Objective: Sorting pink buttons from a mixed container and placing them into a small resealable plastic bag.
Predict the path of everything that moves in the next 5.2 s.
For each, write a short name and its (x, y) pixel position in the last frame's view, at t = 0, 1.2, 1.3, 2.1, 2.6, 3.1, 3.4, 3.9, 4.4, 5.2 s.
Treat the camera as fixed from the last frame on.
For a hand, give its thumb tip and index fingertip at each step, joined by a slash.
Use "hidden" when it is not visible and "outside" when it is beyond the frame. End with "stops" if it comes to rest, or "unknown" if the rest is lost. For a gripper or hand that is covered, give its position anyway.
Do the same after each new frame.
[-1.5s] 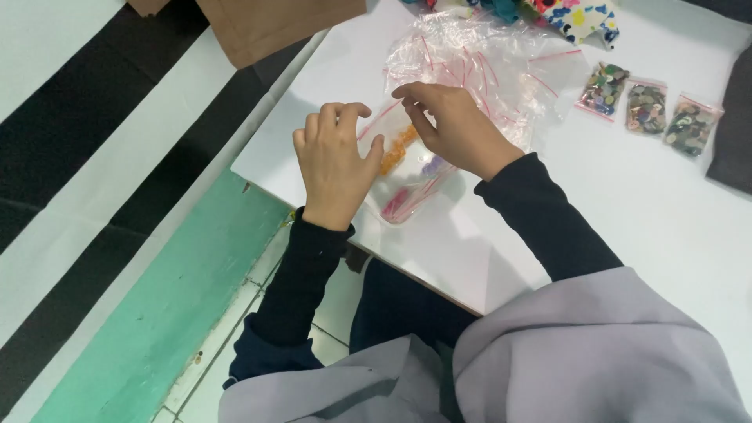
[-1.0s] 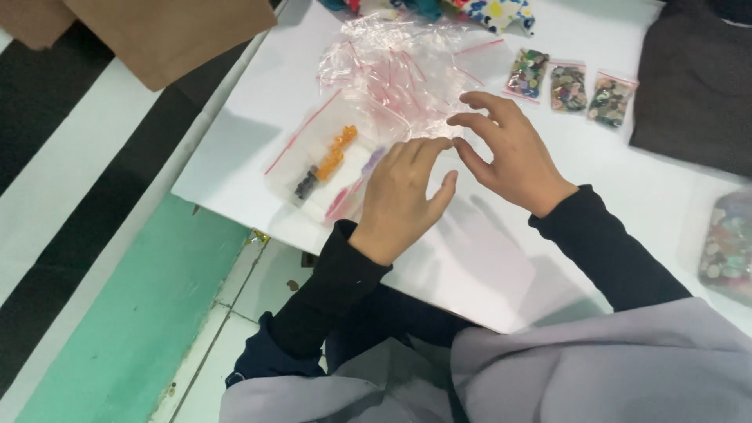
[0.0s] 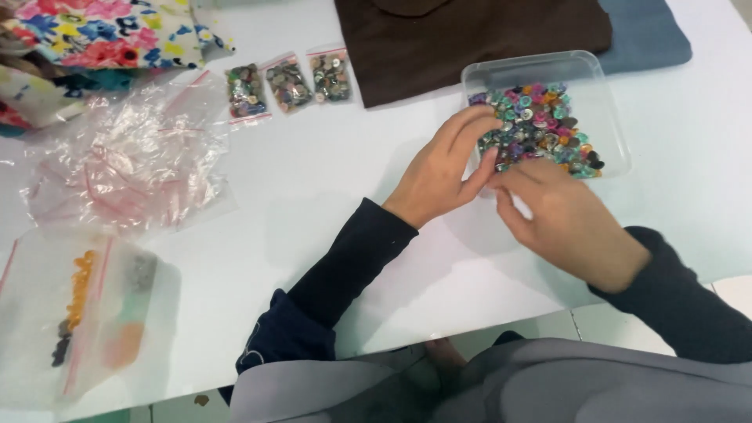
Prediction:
left hand: (495, 152)/(499, 122) (533, 146)/(536, 121) (541, 140)/(544, 106) (558, 128)/(565, 105) (524, 127)/(566, 104) (547, 122)/(546, 114) (532, 131)/(534, 114) (527, 135)/(522, 129) (535, 115)/(548, 103) (543, 99)/(555, 99)
right hand: (499, 197)/(494, 191) (550, 140)/(541, 104) (555, 127)/(552, 96) (575, 108)/(567, 89) (573, 105)/(563, 83) (560, 110)/(558, 107) (580, 99)/(585, 80) (553, 124)/(546, 116) (570, 109)/(557, 96) (544, 137)/(553, 126)

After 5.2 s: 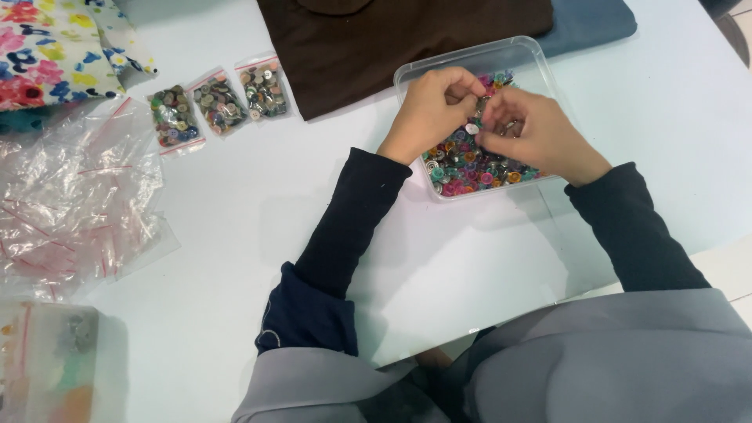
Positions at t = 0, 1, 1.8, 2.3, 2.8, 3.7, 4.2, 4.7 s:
pink button: hidden hidden hidden hidden hidden hidden (432, 100) (305, 173)
left hand: (471, 99)/(483, 99) (466, 177)/(471, 115) (481, 108)/(481, 89) (477, 113)/(488, 79) (462, 143)/(462, 127) (460, 129)/(463, 134) (427, 101)/(420, 125) (306, 179)/(309, 162)
right hand: (477, 140)/(485, 127) (471, 171)/(466, 127) (497, 108)/(486, 94) (494, 109)/(484, 92) (472, 156)/(476, 131) (494, 100)/(486, 97) (495, 86)/(505, 125) (345, 162)/(343, 151)

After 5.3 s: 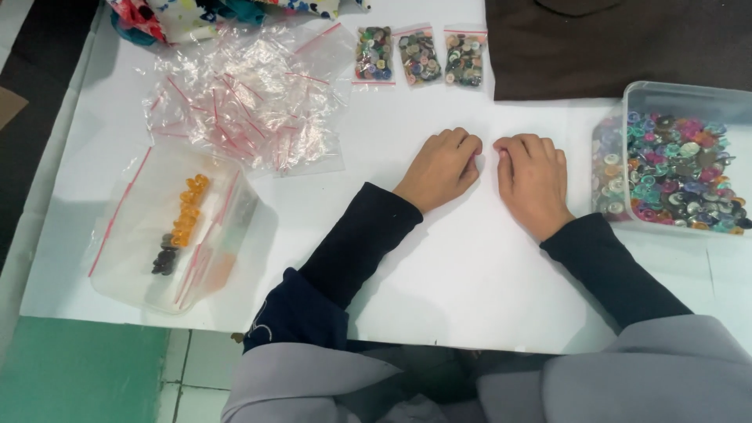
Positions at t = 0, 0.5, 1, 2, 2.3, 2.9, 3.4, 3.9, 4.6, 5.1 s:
pink button: (499, 148) (509, 151) (518, 153) hidden hidden (533, 151) stops
left hand: (474, 160)/(476, 155) (471, 159)/(473, 150) (473, 154)/(479, 145) (526, 172)/(535, 158) (617, 154)/(633, 141) (621, 156)/(632, 143) (639, 145)/(643, 143) (636, 149)/(640, 147) (660, 150)/(655, 150) (683, 149)/(685, 145)
right hand: (503, 153)/(499, 151) (507, 155)/(505, 150) (514, 157)/(512, 153) (540, 171)/(540, 153) (698, 113)/(714, 74) (664, 170)/(669, 131) (666, 169)/(665, 147) (665, 166)/(665, 147) (670, 164)/(666, 157) (681, 152)/(687, 146)

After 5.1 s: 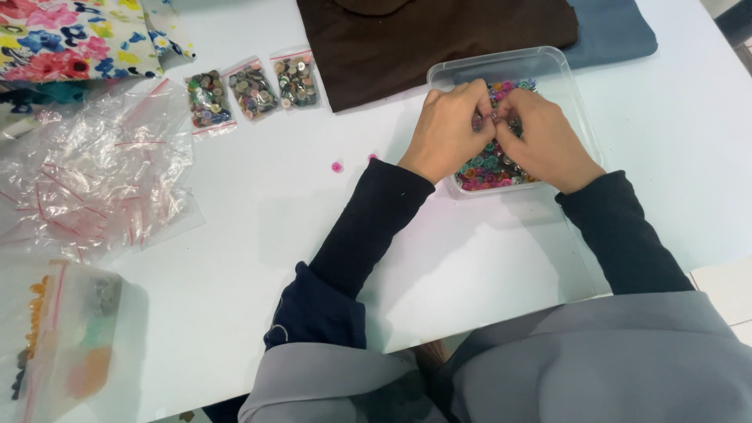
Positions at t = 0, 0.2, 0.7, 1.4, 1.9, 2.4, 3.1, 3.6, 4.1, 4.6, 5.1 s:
pink button: (372, 156) (372, 156) hidden hidden hidden hidden hidden hidden hidden hidden (345, 163)
pink button: hidden (488, 107) (434, 111) (298, 152) hidden hidden hidden hidden hidden hidden hidden
pink button: hidden hidden hidden (333, 174) (324, 176) (318, 173) (310, 170) (286, 174) stops
left hand: (487, 121)/(484, 119) (489, 118)/(496, 104) (430, 121)/(437, 107) (305, 155)/(306, 154) (294, 160)/(296, 159) (297, 155)/(298, 158) (300, 171)/(300, 166) (290, 178)/(291, 167) (290, 184)/(292, 177) (293, 186)/(292, 176) (286, 185)/(291, 176)
right hand: (495, 122)/(500, 115) (498, 122)/(507, 124) (495, 101)/(481, 105) (335, 175)/(329, 171) (324, 179)/(315, 173) (316, 174)/(305, 171) (316, 171)/(307, 165) (312, 176)/(301, 156) (313, 178)/(308, 162) (322, 178)/(317, 159) (341, 169)/(336, 159)

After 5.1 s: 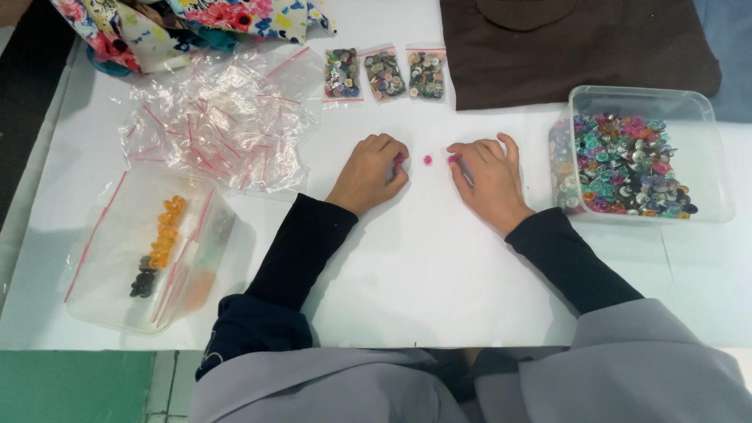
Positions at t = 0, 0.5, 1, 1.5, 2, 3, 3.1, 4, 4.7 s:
pink button: (454, 159) (458, 158) (485, 161) stops
pink button: (398, 160) (399, 159) (427, 159) stops
left hand: (399, 166)/(405, 158) (416, 168)/(412, 151) (430, 165)/(430, 156) (425, 166)/(427, 157) (447, 154)/(452, 133) (603, 204)/(607, 160) (586, 196)/(605, 155) (587, 179)/(587, 182) (586, 174)/(587, 178)
right hand: (452, 163)/(449, 153) (457, 163)/(454, 155) (481, 165)/(479, 146) (483, 163)/(478, 150) (479, 171)/(483, 144) (599, 211)/(611, 153) (598, 209)/(613, 157) (623, 189)/(616, 169) (612, 181)/(610, 173)

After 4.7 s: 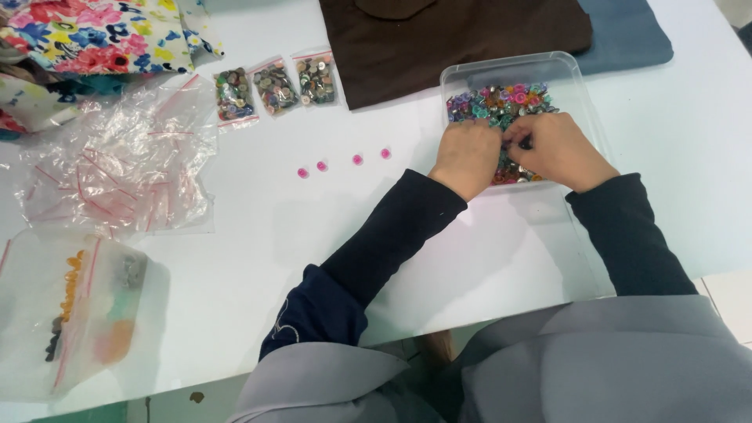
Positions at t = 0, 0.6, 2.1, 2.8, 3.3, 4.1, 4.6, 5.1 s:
left hand: (482, 146)/(484, 150) (487, 142)/(486, 151) (500, 125)/(488, 130) (350, 177)/(355, 165) (355, 177)/(353, 165) (439, 139)/(438, 133) (494, 171)/(488, 176) (492, 176)/(480, 175)
right hand: (507, 148)/(507, 141) (510, 131)/(509, 133) (528, 106)/(529, 117) (398, 180)/(398, 161) (388, 167)/(388, 142) (485, 133)/(473, 125) (517, 178)/(501, 181) (520, 175)/(508, 181)

